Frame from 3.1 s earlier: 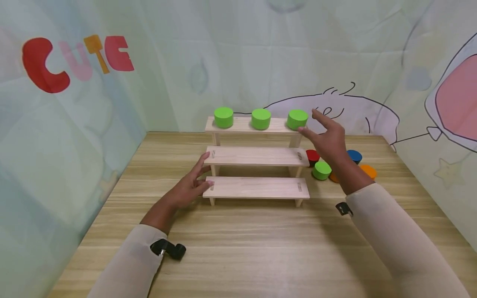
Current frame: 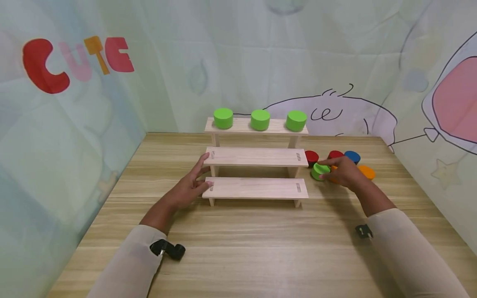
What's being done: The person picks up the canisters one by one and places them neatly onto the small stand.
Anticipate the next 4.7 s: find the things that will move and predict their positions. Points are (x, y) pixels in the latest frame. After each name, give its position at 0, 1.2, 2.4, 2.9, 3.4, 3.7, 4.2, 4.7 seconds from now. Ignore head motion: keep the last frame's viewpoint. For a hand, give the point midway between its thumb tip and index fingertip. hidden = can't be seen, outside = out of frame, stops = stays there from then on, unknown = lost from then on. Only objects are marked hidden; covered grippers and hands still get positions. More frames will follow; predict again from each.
green round canister: (320, 172) (319, 171) (324, 158) (327, 149) (322, 144) (313, 144) (294, 143) (263, 142)
right hand: (308, 169) (308, 172) (313, 156) (316, 146) (311, 140) (303, 141) (284, 141) (252, 140)

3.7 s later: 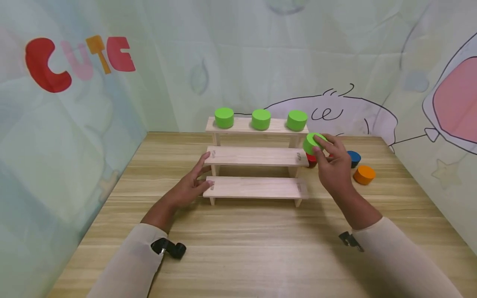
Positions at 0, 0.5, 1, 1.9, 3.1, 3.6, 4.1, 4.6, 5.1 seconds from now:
green round canister: (314, 143) (295, 142) (264, 141) (228, 149) (219, 151) stops
right hand: (304, 140) (285, 140) (253, 140) (217, 147) (211, 147) (216, 147) (233, 147) (268, 143) (302, 142)

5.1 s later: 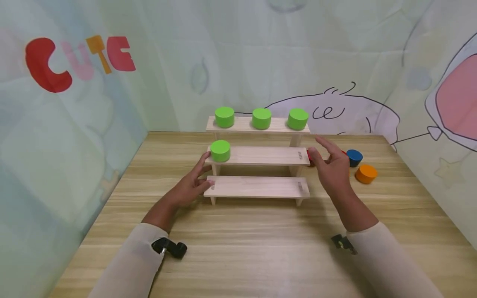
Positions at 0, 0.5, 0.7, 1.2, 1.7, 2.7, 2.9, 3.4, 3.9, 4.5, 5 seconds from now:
orange round canister: (337, 172) (337, 172) (337, 172) (337, 172) (337, 172) (338, 172) (338, 172) (338, 168) (340, 157) (335, 151) (330, 146)
right hand: (303, 141) (324, 142) (328, 144) (333, 150) (333, 157) (327, 170) (326, 170) (327, 165) (329, 154) (325, 147) (318, 145)

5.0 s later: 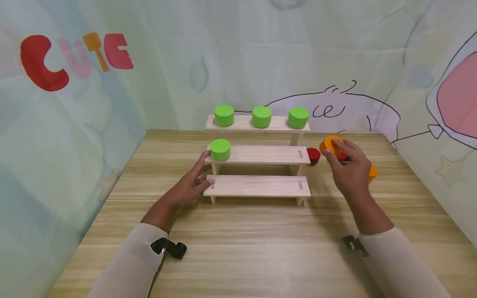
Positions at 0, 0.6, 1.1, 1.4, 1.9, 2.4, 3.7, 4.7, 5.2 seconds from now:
orange round canister: (332, 146) (313, 143) (293, 142) (281, 142) (272, 144) (264, 146) (262, 149) stops
right hand: (318, 144) (301, 142) (282, 140) (269, 141) (259, 142) (251, 146) (250, 148) (277, 149) (307, 149)

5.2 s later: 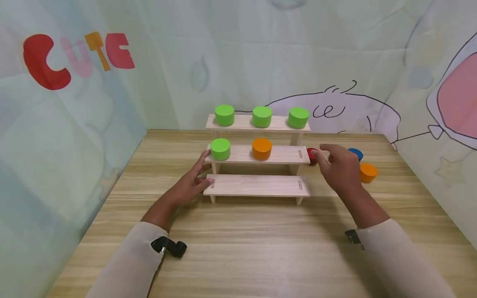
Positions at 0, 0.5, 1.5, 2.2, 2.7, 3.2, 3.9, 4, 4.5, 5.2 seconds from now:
orange round canister: (367, 172) (367, 172) (367, 172) (364, 172) (362, 172) (362, 172) (365, 164) (366, 161) (363, 151) (344, 142)
right hand: (306, 149) (329, 149) (351, 164) (351, 170) (353, 172) (354, 172) (355, 163) (355, 162) (347, 150) (330, 141)

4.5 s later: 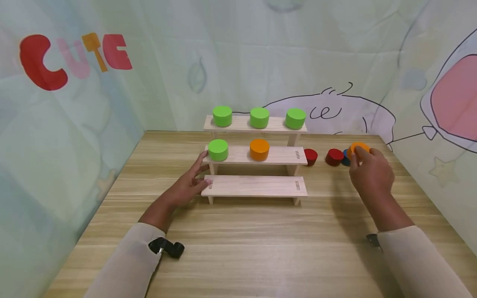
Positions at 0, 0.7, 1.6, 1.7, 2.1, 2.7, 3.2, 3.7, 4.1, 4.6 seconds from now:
orange round canister: (359, 151) (340, 142) (304, 146) (302, 146) (296, 149) stops
right hand: (343, 151) (326, 142) (290, 143) (288, 144) (282, 148) (282, 148) (283, 148) (289, 147) (291, 149) (313, 134)

